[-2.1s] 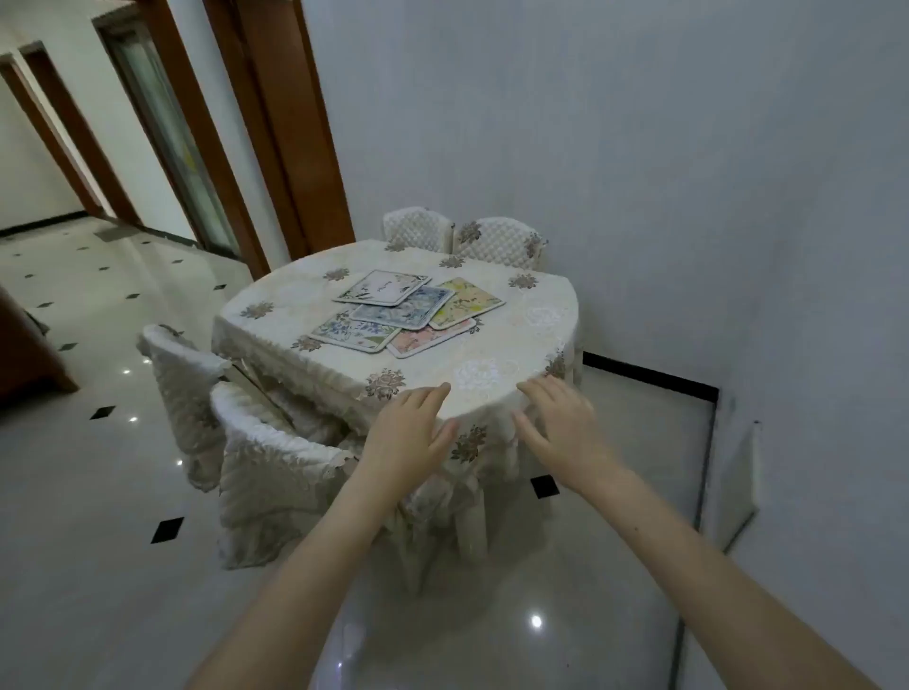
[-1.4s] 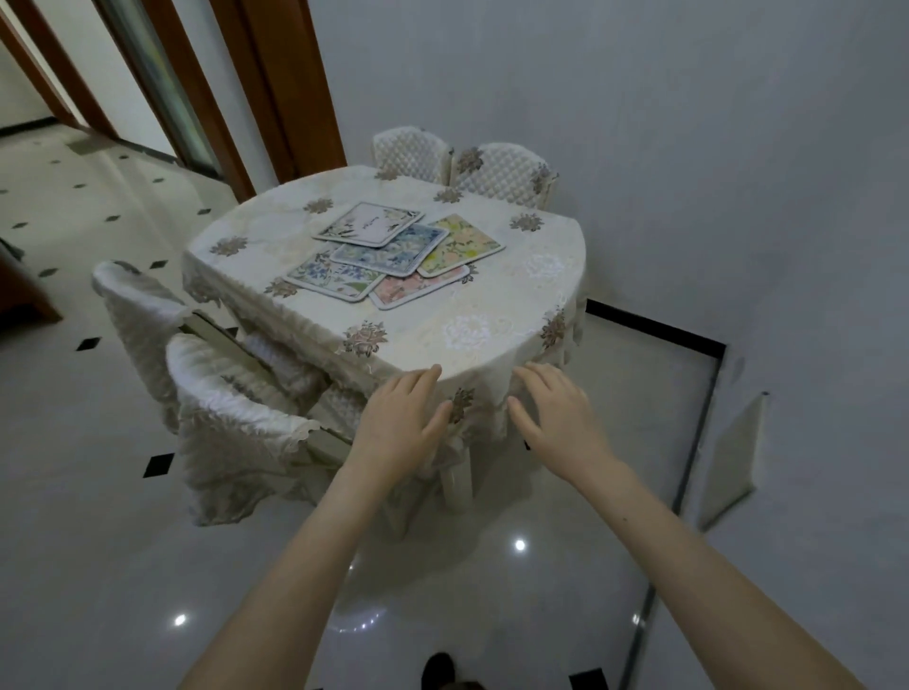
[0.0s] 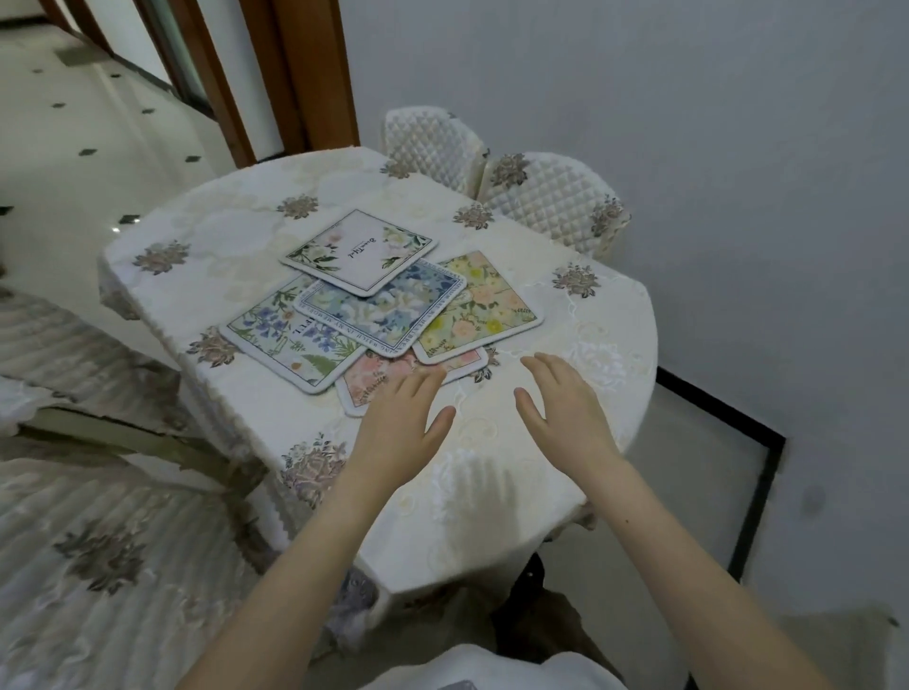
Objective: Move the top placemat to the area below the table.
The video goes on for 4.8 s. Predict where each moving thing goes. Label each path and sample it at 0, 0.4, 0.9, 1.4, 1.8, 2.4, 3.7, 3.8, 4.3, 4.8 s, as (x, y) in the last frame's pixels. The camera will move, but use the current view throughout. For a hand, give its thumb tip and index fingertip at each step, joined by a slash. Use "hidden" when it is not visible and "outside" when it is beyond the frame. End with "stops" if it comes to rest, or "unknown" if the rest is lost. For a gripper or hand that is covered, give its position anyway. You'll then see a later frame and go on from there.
white placemat with script lettering: (359, 252) (359, 252) (359, 252) (359, 252) (359, 252) (364, 248) (413, 324) (424, 335) (449, 380) (447, 383)
left hand: (450, 405)/(441, 369) (480, 328)/(463, 308) (441, 282)/(420, 269) (403, 325)/(382, 317) (395, 343)/(377, 340) (363, 276)/(339, 273) (419, 374)/(401, 361) (431, 388)/(409, 374) (453, 446)/(426, 446) (428, 437)/(420, 440)
right hand: (522, 389)/(524, 359) (543, 310)/(536, 293) (494, 258)/(482, 245) (454, 292)/(443, 281) (432, 328)/(415, 314) (391, 270)/(380, 254) (460, 357)/(439, 347) (474, 370)/(451, 361) (505, 405)/(482, 391) (493, 354)/(483, 335)

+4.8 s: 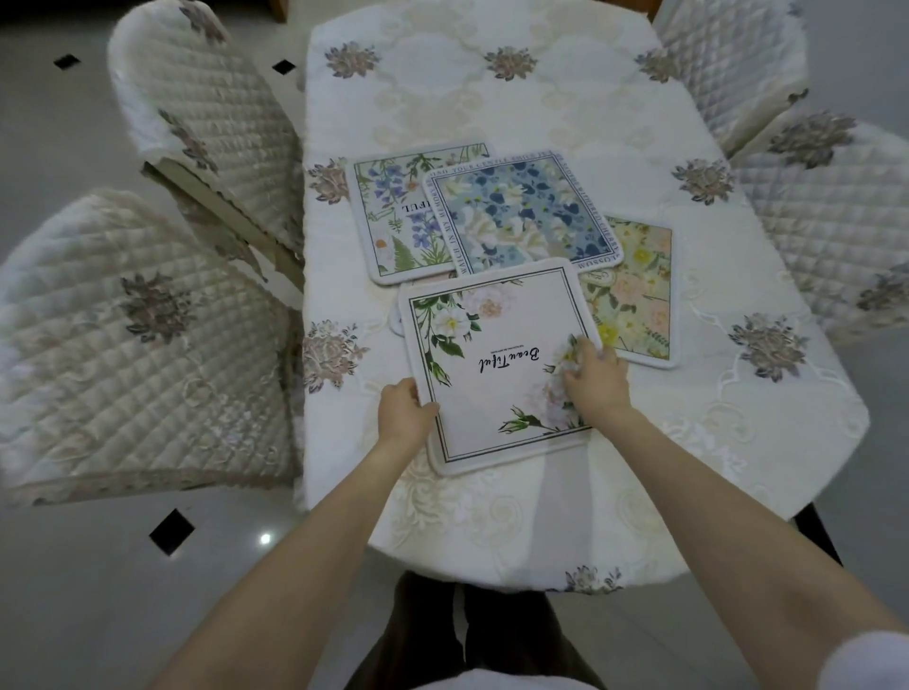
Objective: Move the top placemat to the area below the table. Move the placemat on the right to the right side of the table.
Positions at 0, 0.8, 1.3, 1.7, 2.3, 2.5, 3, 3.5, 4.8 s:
white placemat with script lettering: (506, 361) (460, 380) (499, 387) (599, 436) (636, 467) stops
yellow-green floral placemat: (625, 287) (625, 287) (625, 287) (625, 287) (625, 287) (625, 287) (625, 287) (625, 287) (598, 284)
left hand: (433, 407)/(425, 403) (368, 412)/(363, 398) (409, 404)/(397, 391) (523, 461)/(508, 449) (573, 505)/(559, 497) (570, 504)/(560, 495) (565, 506)/(556, 487) (540, 341)/(520, 329) (510, 299)/(484, 292)
right hand: (572, 371)/(581, 341) (545, 396)/(537, 373) (603, 403)/(596, 380) (724, 455)/(715, 430) (769, 484)/(754, 468) (762, 480)/(749, 467) (759, 475)/(735, 453) (677, 316)/(670, 297) (638, 276)/(646, 266)

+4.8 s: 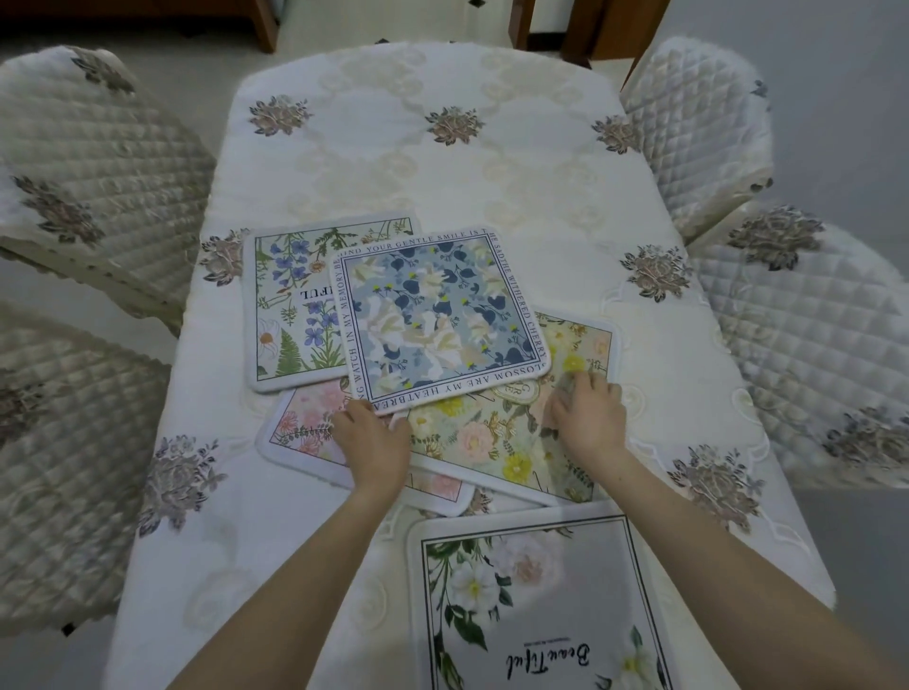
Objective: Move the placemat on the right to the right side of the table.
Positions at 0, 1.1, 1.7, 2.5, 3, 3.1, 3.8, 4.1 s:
yellow-green floral placemat: (508, 408) (549, 395) (643, 457) (655, 426) (656, 384) (655, 381) (663, 380) (664, 383)
left hand: (401, 422)/(372, 410) (443, 456)/(429, 448) (520, 482)/(501, 459) (554, 462)/(548, 442) (590, 434)/(568, 406) (591, 431)/(563, 398) (593, 429)/(564, 401) (506, 463)/(484, 435)
right hand: (562, 396)/(575, 382) (666, 395)/(649, 374) (786, 498)/(784, 469) (776, 427)/(759, 403) (724, 397)/(742, 360) (723, 391)/(742, 356) (680, 416)/(670, 390) (604, 438)/(591, 401)

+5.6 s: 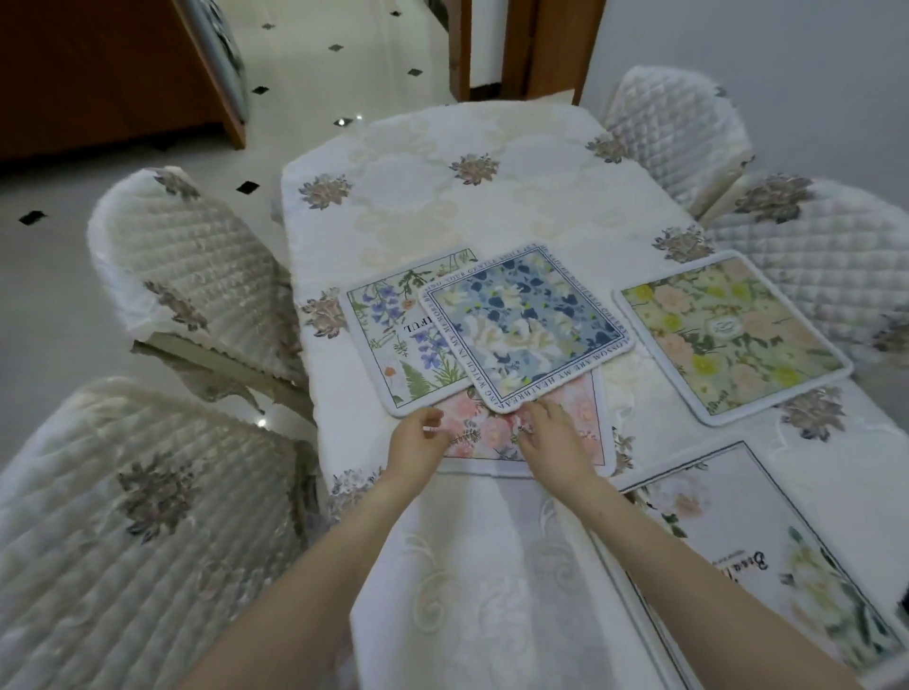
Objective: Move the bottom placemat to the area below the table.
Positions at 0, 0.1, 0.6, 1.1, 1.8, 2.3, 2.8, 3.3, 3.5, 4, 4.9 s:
blue floral placemat: (524, 324) (524, 324) (523, 325) (535, 294) (546, 226) stops
pink floral placemat: (511, 424) (511, 424) (511, 424) (511, 424) (511, 424) (511, 424) (511, 424) (512, 387) (504, 390) (473, 425) (442, 451)
wildflower placemat with BEAUTIFUL in capitals: (405, 330) (405, 330) (405, 330) (405, 330) (429, 320) (433, 276) (437, 258) stops
left hand: (450, 429)/(441, 413) (459, 419)/(451, 402) (490, 393)/(482, 387) (501, 350)/(498, 345) (471, 382)/(463, 355) (450, 326)/(456, 296) (457, 314)/(456, 291) (440, 398)/(435, 388) (427, 405)/(425, 394) (383, 450)/(377, 436) (360, 513)/(343, 501)
right hand: (523, 432)/(524, 411) (521, 427)/(526, 403) (508, 410)/(521, 379) (522, 366)/(528, 340) (489, 371)/(484, 348) (477, 320)/(477, 302) (485, 309)/(486, 291) (544, 378)/(567, 363) (542, 384)/(565, 371) (511, 427)/(523, 395) (480, 447)/(478, 406)

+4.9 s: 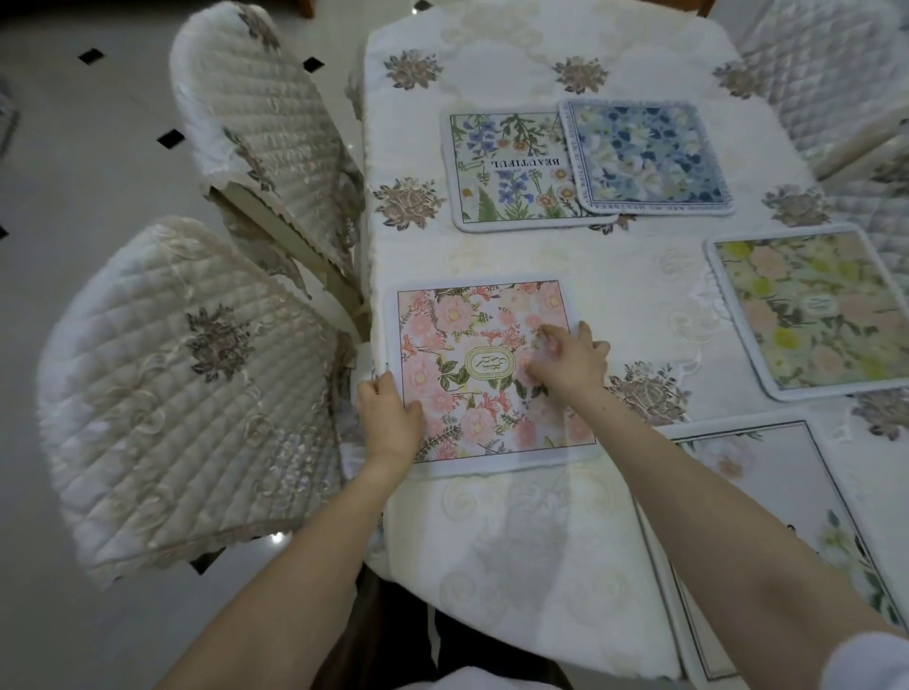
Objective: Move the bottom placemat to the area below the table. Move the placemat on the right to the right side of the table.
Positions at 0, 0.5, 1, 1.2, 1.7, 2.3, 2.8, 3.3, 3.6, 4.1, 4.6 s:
left hand: (411, 403)/(394, 388) (419, 403)/(415, 387) (425, 393)/(416, 358) (370, 389)/(357, 343) outside outside outside outside outside outside outside
right hand: (538, 368)/(541, 329) (517, 388)/(523, 348) (494, 370)/(500, 333) (434, 368)/(437, 322) outside outside outside outside outside outside outside

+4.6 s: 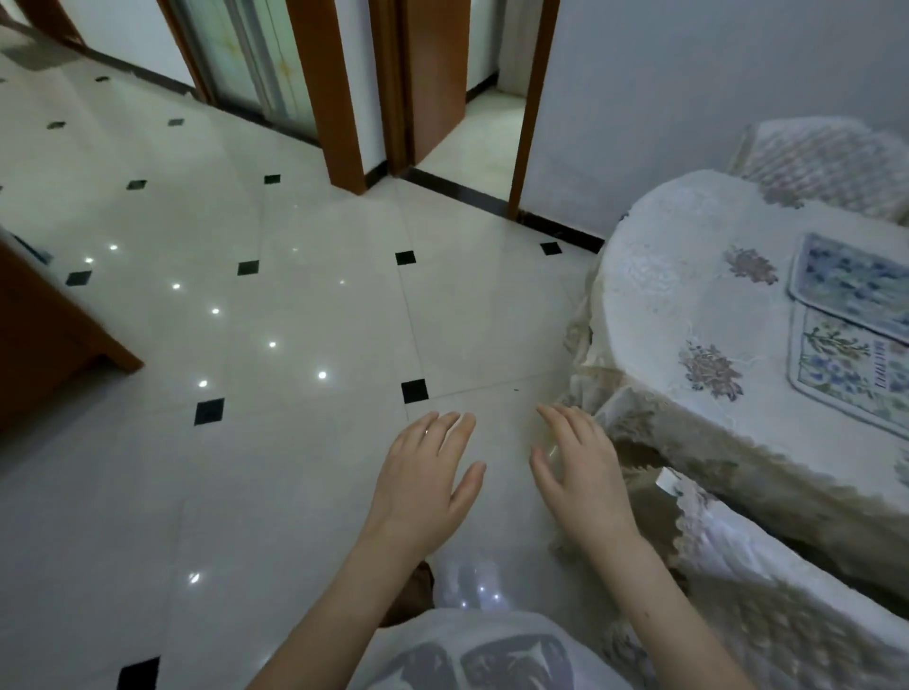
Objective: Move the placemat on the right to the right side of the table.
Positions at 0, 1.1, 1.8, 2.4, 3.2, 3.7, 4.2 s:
wildflower placemat with BEAUTIFUL in capitals: (859, 370) (859, 370) (859, 370) (871, 365) (837, 369) (802, 370) (808, 360)
left hand: (478, 461)/(467, 423) (657, 236)/(670, 225) (763, 241)/(791, 249) (790, 336)/(824, 343) (756, 345)/(788, 356) (712, 352)/(743, 361) (720, 348)/(754, 358)
right hand: (537, 446)/(542, 408) (679, 271)/(700, 263) (770, 264)/(800, 271) (822, 361)/(844, 384) (783, 401)/(791, 411) (743, 412)/(753, 425) (751, 402)/(783, 412)

